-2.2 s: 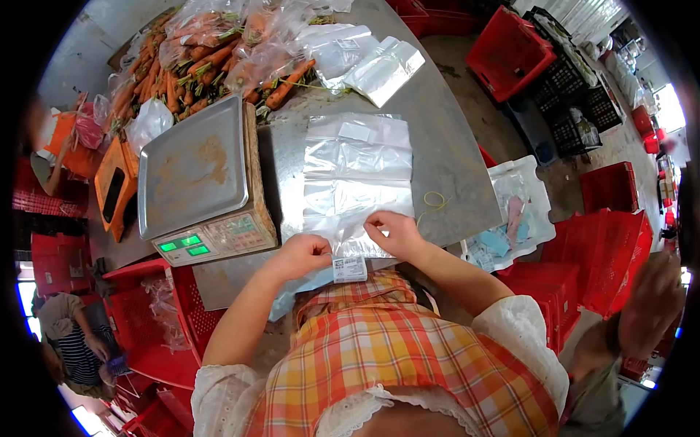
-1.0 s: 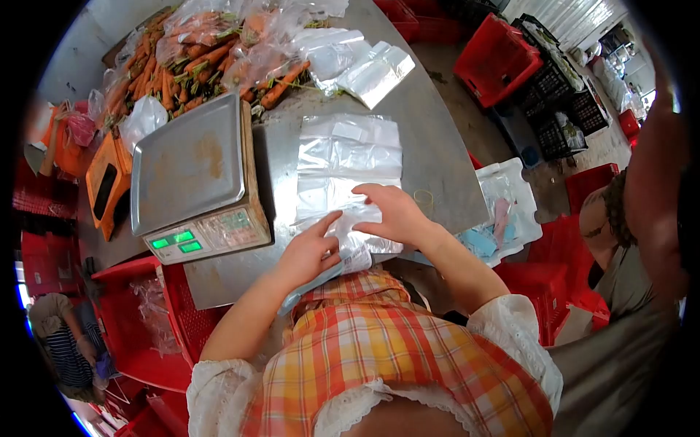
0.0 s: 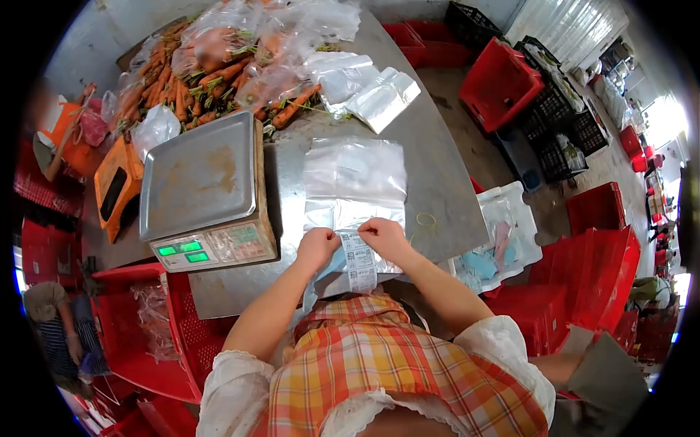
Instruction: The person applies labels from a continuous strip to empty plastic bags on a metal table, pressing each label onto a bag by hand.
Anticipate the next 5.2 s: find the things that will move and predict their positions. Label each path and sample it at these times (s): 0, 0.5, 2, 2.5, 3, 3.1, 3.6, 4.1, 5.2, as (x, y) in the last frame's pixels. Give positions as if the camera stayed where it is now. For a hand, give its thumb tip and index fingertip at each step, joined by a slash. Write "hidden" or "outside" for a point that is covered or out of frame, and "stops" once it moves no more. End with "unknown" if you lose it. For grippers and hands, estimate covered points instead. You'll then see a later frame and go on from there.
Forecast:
label strip with blue backing: (350, 257) (328, 293) (330, 293) (340, 281) (343, 260) (342, 264) (340, 272) (335, 278) (332, 289)
clear plastic bag: hidden hidden (352, 234) (352, 230) (358, 168) (358, 168) hidden hidden hidden
clear plastic bag: hidden hidden hidden hidden (358, 224) (358, 224) (355, 199) (360, 166) (360, 166)
left hand: (341, 240)/(336, 245) (320, 296)/(313, 291) (314, 288)/(320, 280) (322, 284)/(327, 278) (332, 235)/(325, 238) (328, 242)/(320, 244) (327, 262)/(327, 259) (320, 272)/(309, 272) (313, 289)/(313, 283)
right hand: (362, 234)/(361, 231) (360, 261)/(356, 249) (361, 249)/(357, 244) (362, 243)/(362, 237) (363, 244)/(353, 235) (359, 253)/(351, 240) (378, 199)/(375, 198) (363, 258)/(355, 249) (360, 255)/(358, 247)

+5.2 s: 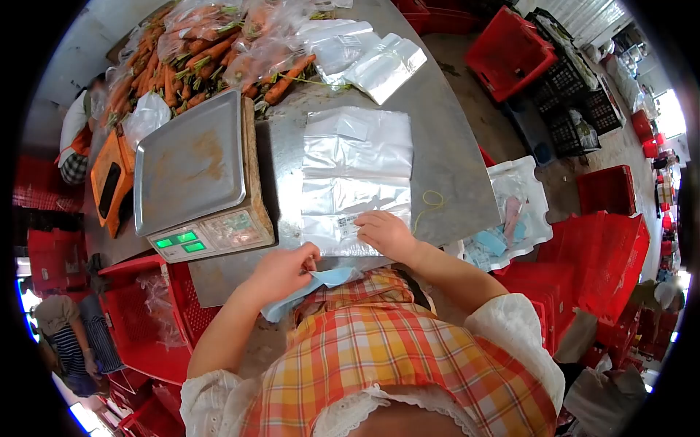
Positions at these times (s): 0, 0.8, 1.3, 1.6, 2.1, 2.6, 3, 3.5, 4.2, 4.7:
label strip with blue backing: (330, 277) (332, 260) (337, 272) (339, 274) (323, 267) (358, 241) (333, 284) (340, 275) (342, 273) (346, 270)
clear plastic bag: (354, 212) (354, 212) (354, 212) (365, 198) (372, 175) (361, 151) (361, 151) hidden hidden hidden
clear plastic bag: hidden hidden hidden hidden hidden (358, 215) (358, 215) (353, 214) (362, 172) (362, 172)
left hand: (310, 279)/(311, 272) (315, 262)/(300, 258) (308, 265)/(322, 257) (310, 266)/(326, 261) (315, 242)/(315, 235) (347, 220)/(336, 227) (317, 283)/(314, 276) (328, 274)/(334, 265) (327, 266)/(314, 264) (331, 275)/(331, 268)
right hand: (362, 238)/(360, 230) (364, 241)/(352, 232) (359, 247)/(363, 241) (362, 229)/(364, 228) (380, 196)/(369, 191) (375, 226)/(365, 217) (369, 243)/(366, 232) (367, 234)/(371, 228) (372, 243)/(363, 233) (365, 245)/(367, 237)

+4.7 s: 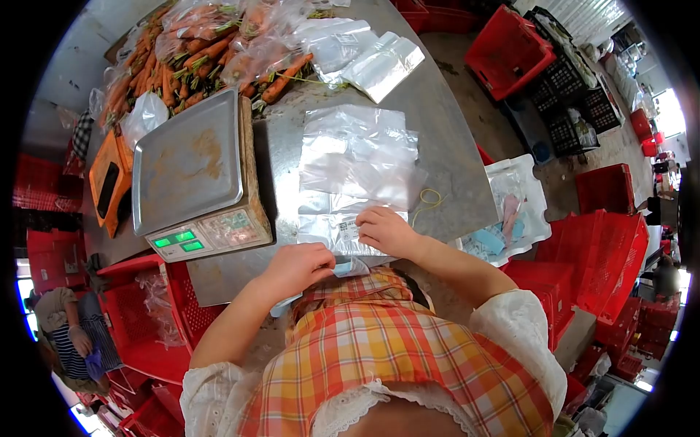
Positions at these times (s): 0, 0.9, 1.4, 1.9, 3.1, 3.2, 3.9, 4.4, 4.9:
label strip with blue backing: (343, 269) (345, 246) (352, 249) (338, 280) (344, 270) (341, 280) (349, 245) (346, 277) (350, 247)
clear plastic bag: (348, 223) (356, 177) hidden hidden hidden hidden hidden hidden hidden
clear plastic bag: hidden (355, 223) (356, 170) (355, 170) hidden hidden hidden hidden hidden
clear plastic bag: hidden hidden hidden hidden hidden hidden hidden (343, 231) (353, 180)
left hand: (328, 273)/(328, 267) (331, 237)/(320, 240) (335, 235)/(335, 233) (321, 274)/(309, 271) (325, 267)/(316, 265) (320, 284)/(312, 280) (333, 241)/(322, 240) (328, 278)/(333, 272) (333, 234)/(331, 229)
right hand: (362, 243)/(364, 235) (366, 236)/(355, 224) (398, 165)/(392, 157) (369, 241)/(360, 228) (365, 242)/(356, 229) (363, 243)/(356, 230) (369, 240)/(361, 231) (363, 240)/(362, 233) (380, 189)/(384, 188)

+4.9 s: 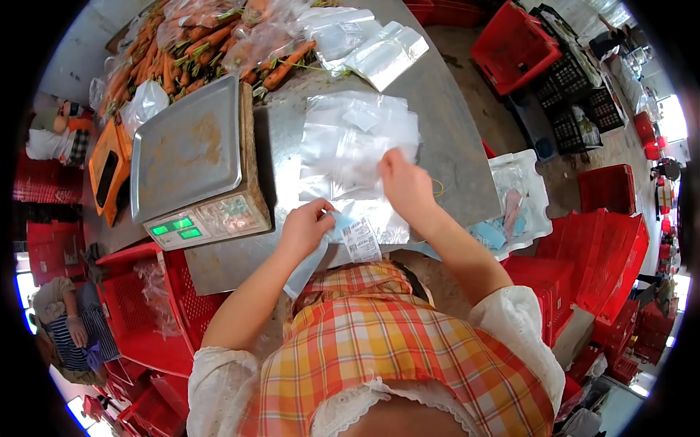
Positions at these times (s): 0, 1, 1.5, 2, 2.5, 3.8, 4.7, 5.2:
label strip with blue backing: (350, 235) (349, 253) (350, 233) (355, 229) (357, 225) (350, 236) (341, 271) (347, 228)
clear plastic bag: (365, 216) (365, 216) (360, 144) (359, 164) (359, 164) hidden hidden hidden
clear plastic bag: hidden hidden (357, 199) hidden hidden (354, 161) (357, 163) hidden
clear plastic bag: hidden hidden hidden hidden hidden (356, 219) (356, 219) (358, 140)
left hand: (332, 221)/(331, 216) (331, 250)/(333, 240) (335, 215)/(331, 214) (343, 209)/(339, 207) (342, 203)/(338, 203) (332, 220)/(334, 216) (323, 269)/(331, 262) (326, 205)/(322, 205)
right hand: (382, 176)/(386, 176) (367, 235)/(365, 221) (391, 166)/(386, 155) (379, 197)/(370, 184) (381, 203)/(369, 193) (380, 179)/(379, 179) (364, 229)/(365, 221) (381, 176)/(376, 161)

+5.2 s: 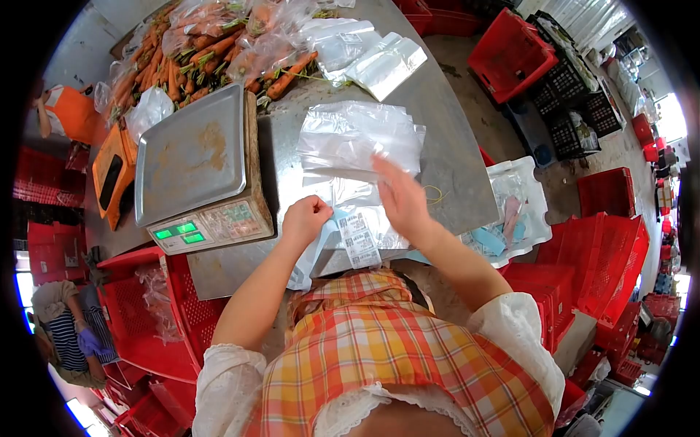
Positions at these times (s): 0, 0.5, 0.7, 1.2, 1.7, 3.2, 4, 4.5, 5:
label strip with blue backing: (348, 234) (339, 271) (343, 266) (348, 237) (348, 250) (333, 277) (354, 234) (336, 266) (349, 240)
clear plastic bag: (359, 146) (358, 177) hidden hidden hidden hidden hidden hidden hidden
clear plastic bag: (354, 201) (351, 222) (354, 198) (357, 181) hidden hidden hidden hidden hidden
clear plastic bag: hidden hidden hidden (355, 218) (353, 177) (357, 179) hidden hidden hidden
clear plastic bag: hidden hidden hidden hidden hidden (347, 223) (357, 130) stops
left hand: (327, 211)/(324, 211) (318, 274)/(312, 270) (327, 259)/(330, 252) (333, 239)/(318, 242) (327, 243)/(330, 235) (318, 262)/(309, 259) (340, 213)/(328, 223) (324, 252)/(312, 253) (334, 233)/(319, 238)
right hand: (381, 182)/(376, 167) (366, 234)/(363, 228) (366, 210)/(365, 207) (366, 234)/(355, 222) (377, 178)/(376, 179) (368, 232)/(356, 220) (372, 162)/(368, 141) (366, 232)/(355, 221) (367, 234)/(357, 221)

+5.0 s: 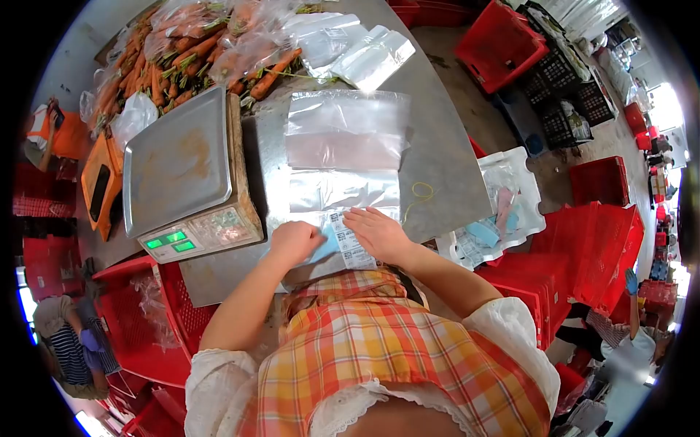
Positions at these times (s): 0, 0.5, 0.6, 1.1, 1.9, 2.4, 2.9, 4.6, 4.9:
label strip with blue backing: (339, 241) (334, 270) (335, 266) (344, 228) (344, 230) (332, 256) (346, 259) (331, 256) (346, 266)
clear plastic bag: (342, 201) (342, 201) (341, 207) (349, 139) (349, 139) (349, 139) (349, 139) hidden hidden
clear plastic bag: hidden hidden hidden hidden hidden hidden hidden (356, 176) (353, 128)
left hand: (324, 236)/(310, 241) (314, 275)/(321, 266) (318, 271)/(325, 263) (325, 210)/(317, 214) (320, 212)/(313, 215) (311, 267)/(301, 261) (327, 259)/(325, 253) (307, 252)/(313, 240) (320, 267)/(323, 259)
right hand: (357, 235)/(347, 222) (354, 237)/(355, 228) (354, 235)/(355, 228) (366, 205)/(359, 192) (361, 216)/(353, 204) (353, 234)/(348, 224) (358, 208)/(361, 204) (340, 213)/(341, 206) (378, 135)/(378, 123)

